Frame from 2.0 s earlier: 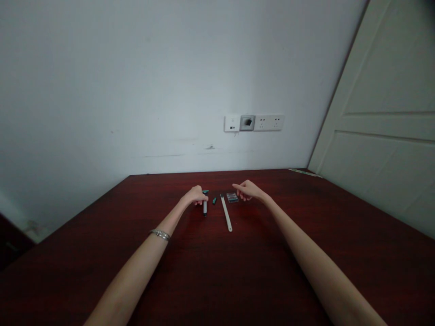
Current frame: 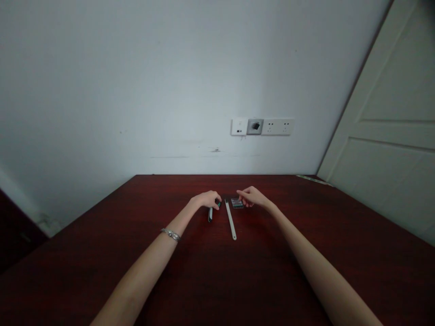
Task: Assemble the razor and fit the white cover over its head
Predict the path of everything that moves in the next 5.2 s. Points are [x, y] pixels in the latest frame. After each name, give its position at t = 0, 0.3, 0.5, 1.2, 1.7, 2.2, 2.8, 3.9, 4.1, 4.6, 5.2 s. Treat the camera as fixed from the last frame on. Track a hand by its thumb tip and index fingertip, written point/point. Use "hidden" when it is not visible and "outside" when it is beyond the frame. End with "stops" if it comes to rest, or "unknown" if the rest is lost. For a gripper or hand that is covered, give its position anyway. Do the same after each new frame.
small green razor cartridge: [220, 204] [221, 200] [223, 196] [226, 193] [228, 192] [230, 185] [226, 187] [229, 196] [234, 196] [237, 199] [237, 201]
left hand: [218, 210]/[221, 203] [221, 207]/[223, 200] [224, 203]/[224, 196] [226, 197]/[229, 189] [227, 197]/[229, 186] [228, 189]/[227, 193] [224, 192]/[223, 196] [226, 197]/[226, 202] [227, 197]/[227, 198] [227, 199]/[229, 201] [230, 201]/[232, 204]
right hand: [235, 191]/[240, 201] [234, 192]/[239, 200] [232, 193]/[236, 199] [228, 189]/[228, 194] [229, 188]/[230, 193] [231, 182]/[230, 185] [230, 187]/[229, 185] [235, 196]/[233, 196] [239, 197]/[238, 198] [242, 200]/[241, 202] [242, 201]/[239, 201]

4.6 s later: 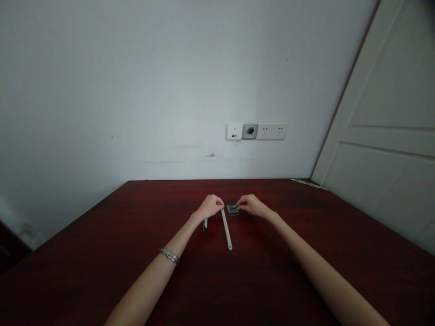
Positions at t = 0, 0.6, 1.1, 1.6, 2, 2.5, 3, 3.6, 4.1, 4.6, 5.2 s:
black and silver razor: [206, 223] [206, 223] [206, 223] [206, 223] [206, 223] [206, 223] [206, 223] [205, 219] [210, 210] [215, 208] [224, 209]
left hand: [222, 206]/[225, 208] [225, 208]/[227, 212] [228, 208]/[228, 211] [227, 209]/[228, 211] [225, 204]/[225, 206] [208, 205]/[204, 207] [209, 211]/[202, 214] [209, 212]/[203, 214] [213, 204]/[207, 208] [217, 199]/[212, 205] [225, 199]/[218, 207]
right hand: [238, 208]/[236, 209] [238, 208]/[235, 208] [238, 208]/[235, 208] [238, 208]/[235, 209] [238, 205]/[236, 206] [234, 205]/[232, 207] [232, 206]/[230, 208] [233, 204]/[231, 206] [232, 204]/[229, 206] [218, 209]/[226, 215] [220, 211]/[225, 219]

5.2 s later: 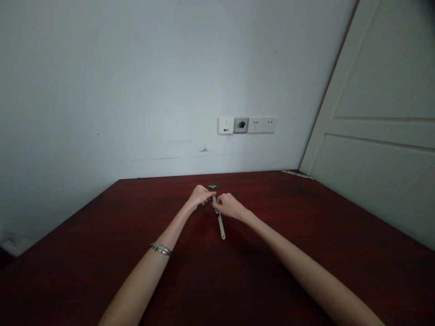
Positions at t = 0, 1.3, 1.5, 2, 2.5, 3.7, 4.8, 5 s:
black and silver razor: [215, 200] [278, 191] stops
long white razor handle: [220, 221] [220, 221] [220, 221] [220, 221] [220, 221] [220, 217] [225, 201] [230, 199]
left hand: [217, 192]/[211, 200] [213, 197]/[212, 203] [215, 198]/[213, 205] [218, 204]/[214, 209] [220, 207]/[215, 208] [221, 204]/[218, 203] [224, 193]/[222, 197] [227, 188]/[224, 195]
right hand: [213, 204]/[219, 211] [275, 196]/[282, 201] [276, 196]/[282, 201] [275, 196]/[282, 201] [274, 193]/[283, 202] [237, 210]/[244, 218] [226, 210]/[230, 212] [231, 206]/[236, 211]

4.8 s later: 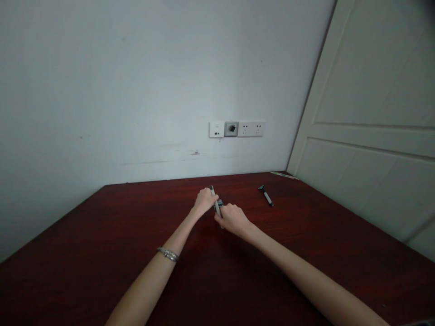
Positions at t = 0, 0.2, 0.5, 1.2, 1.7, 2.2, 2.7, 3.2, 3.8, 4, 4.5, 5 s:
long white razor handle: [217, 205] [222, 202] [248, 192] [275, 198] stops
clear plastic blade case: [220, 204] [220, 204] [220, 204] [218, 203] [218, 204] [219, 205] [219, 208] [223, 209] [224, 208] [234, 203] [262, 199] [285, 196]
left hand: [216, 196]/[214, 201] [218, 192]/[216, 198] [220, 194]/[217, 196] [220, 209]/[216, 202] [219, 209]/[216, 202] [219, 210]/[216, 203] [219, 214]/[215, 206] [222, 218]/[219, 207] [223, 217]/[220, 205] [224, 211]/[221, 201] [221, 205]/[218, 202] [220, 206]/[217, 204]
right hand: [218, 214]/[222, 215] [223, 209]/[228, 214] [248, 198]/[254, 205] [274, 202]/[280, 209] [275, 202]/[282, 208] [268, 195]/[275, 201] [243, 202]/[243, 200] [229, 219]/[223, 204] [227, 218]/[226, 207] [238, 210]/[234, 200] unknown

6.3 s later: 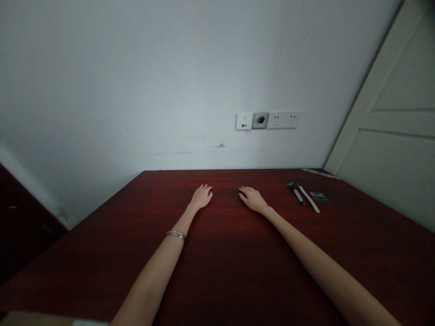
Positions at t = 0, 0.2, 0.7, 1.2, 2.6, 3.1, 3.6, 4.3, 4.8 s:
left hand: [212, 192]/[212, 188] [212, 192]/[212, 188] [211, 192]/[211, 188] [211, 192]/[211, 188] [234, 184]/[233, 183] [284, 188]/[283, 188] [307, 193]/[298, 189] [308, 195]/[303, 193] [308, 195]/[302, 193]
right hand: [240, 194]/[239, 189] [240, 194]/[239, 190] [241, 194]/[239, 188] [241, 194]/[239, 188] [309, 192]/[312, 195] [314, 201]/[318, 205] [311, 200]/[318, 204] stops

